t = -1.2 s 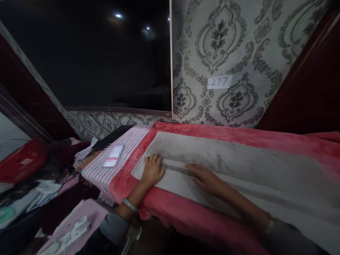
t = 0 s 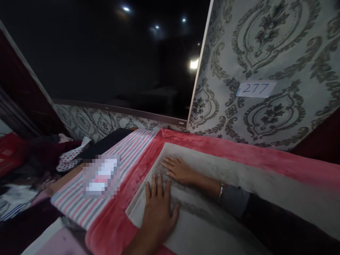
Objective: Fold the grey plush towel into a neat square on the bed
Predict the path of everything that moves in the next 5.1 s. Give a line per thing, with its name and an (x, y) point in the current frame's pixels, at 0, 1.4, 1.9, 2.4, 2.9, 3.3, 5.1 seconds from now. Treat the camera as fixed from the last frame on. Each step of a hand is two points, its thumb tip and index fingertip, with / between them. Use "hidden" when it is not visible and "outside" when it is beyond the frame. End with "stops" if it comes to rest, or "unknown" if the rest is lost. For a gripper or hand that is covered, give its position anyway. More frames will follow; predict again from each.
grey plush towel: (239, 202) (239, 202) (239, 202) (239, 202) (239, 202) (239, 202) (226, 190)
left hand: (174, 203)/(170, 180) (171, 194)/(168, 176) (176, 192)/(171, 174) (291, 230)/(287, 203) (233, 166)/(230, 155) (261, 198)/(260, 180) unknown
right hand: (167, 169)/(161, 159) (208, 183)/(202, 169) (255, 206)/(242, 184) (288, 196)/(280, 180) (302, 194)/(293, 180) (267, 193)/(257, 175) outside

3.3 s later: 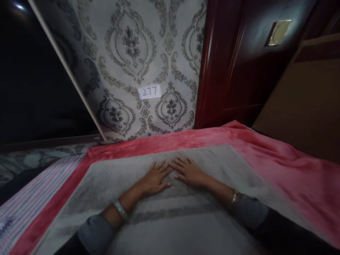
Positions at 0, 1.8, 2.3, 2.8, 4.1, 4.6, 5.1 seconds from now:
grey plush towel: (170, 195) (162, 185) (163, 188) (165, 194) (185, 189) (175, 189) (192, 202)
right hand: (176, 175)/(171, 163) (258, 172)/(260, 176) (261, 175)/(263, 176) (279, 196)/(286, 194) unknown

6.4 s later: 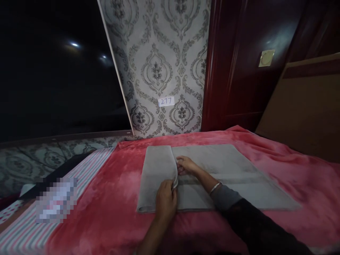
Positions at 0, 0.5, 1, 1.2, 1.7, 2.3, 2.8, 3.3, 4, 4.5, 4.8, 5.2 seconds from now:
grey plush towel: (202, 174) (203, 173) (207, 174) (208, 175) (213, 175) (212, 174) (211, 176) (208, 173) (207, 175) stops
left hand: (172, 189)/(176, 188) (179, 183)/(184, 180) (199, 194)/(204, 193) (202, 196)/(207, 196) (208, 201)/(209, 200) (210, 197)/(210, 197) (167, 206)/(171, 190) (149, 208)/(161, 191) (151, 207)/(164, 193) (162, 182)/(168, 178) (188, 180)/(190, 167) (191, 187)/(197, 173)
right hand: (174, 161)/(174, 158) (176, 157)/(171, 149) (191, 161)/(186, 154) (192, 161)/(187, 154) (194, 163)/(190, 156) (196, 172)/(194, 162) (197, 175)/(194, 165) (198, 174)/(193, 163) (198, 173)/(195, 161) (198, 167)/(197, 159) (192, 155)/(193, 150) (189, 148)/(189, 142)

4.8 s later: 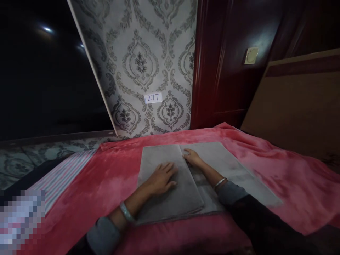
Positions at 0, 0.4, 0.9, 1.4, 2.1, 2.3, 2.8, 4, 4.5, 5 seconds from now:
left hand: (176, 185)/(178, 170) (179, 191)/(186, 176) (178, 193)/(184, 178) (161, 172)/(158, 162) (160, 173)/(158, 163) (163, 163)/(165, 157) (169, 154)/(172, 150) (184, 157)/(184, 150) (183, 156)/(183, 148) (158, 176)/(155, 163)
right hand: (181, 156)/(182, 150) (178, 148)/(178, 142) (168, 154)/(169, 144) (167, 160)/(169, 151) (165, 168)/(163, 159) (165, 168)/(163, 159) (165, 169)/(163, 159) (175, 216)/(164, 195) (176, 225)/(165, 202) (170, 169)/(169, 156)

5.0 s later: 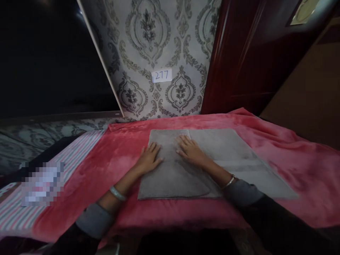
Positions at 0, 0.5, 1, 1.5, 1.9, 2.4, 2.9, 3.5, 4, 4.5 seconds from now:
grey plush towel: (205, 160) (205, 160) (205, 160) (192, 162) (191, 163) (173, 164) (174, 165) (176, 164) (177, 160) (180, 161)
left hand: (163, 158)/(160, 146) (162, 165)/(162, 151) (159, 160)/(160, 150) (159, 159)/(160, 150) (156, 157)/(157, 151) (152, 156)/(156, 154) (152, 157)/(156, 155) unknown
right hand: (175, 152)/(175, 140) (175, 162)/(172, 149) (227, 168)/(222, 157) (257, 160)/(253, 157) (252, 147)/(247, 149) (167, 169)/(161, 163) (170, 174)/(161, 164) (168, 188)/(158, 179) (160, 188)/(154, 181) (182, 166)/(179, 151)

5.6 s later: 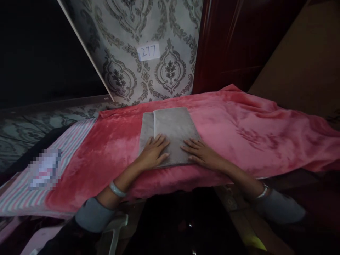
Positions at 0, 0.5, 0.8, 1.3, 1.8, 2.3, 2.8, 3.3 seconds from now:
left hand: (169, 154)/(170, 142) (172, 161)/(175, 146) (169, 162)/(174, 147) (169, 118)/(167, 112) (163, 117)/(157, 114) (173, 126)/(168, 118) (164, 129)/(161, 122) (169, 142)/(165, 130)
right hand: (187, 156)/(180, 147) (180, 144)/(176, 136) (175, 129)/(176, 119) (173, 116)/(174, 111) (173, 117)/(175, 112) (175, 118)/(174, 113) (177, 119)/(177, 114) (178, 130)/(176, 122)

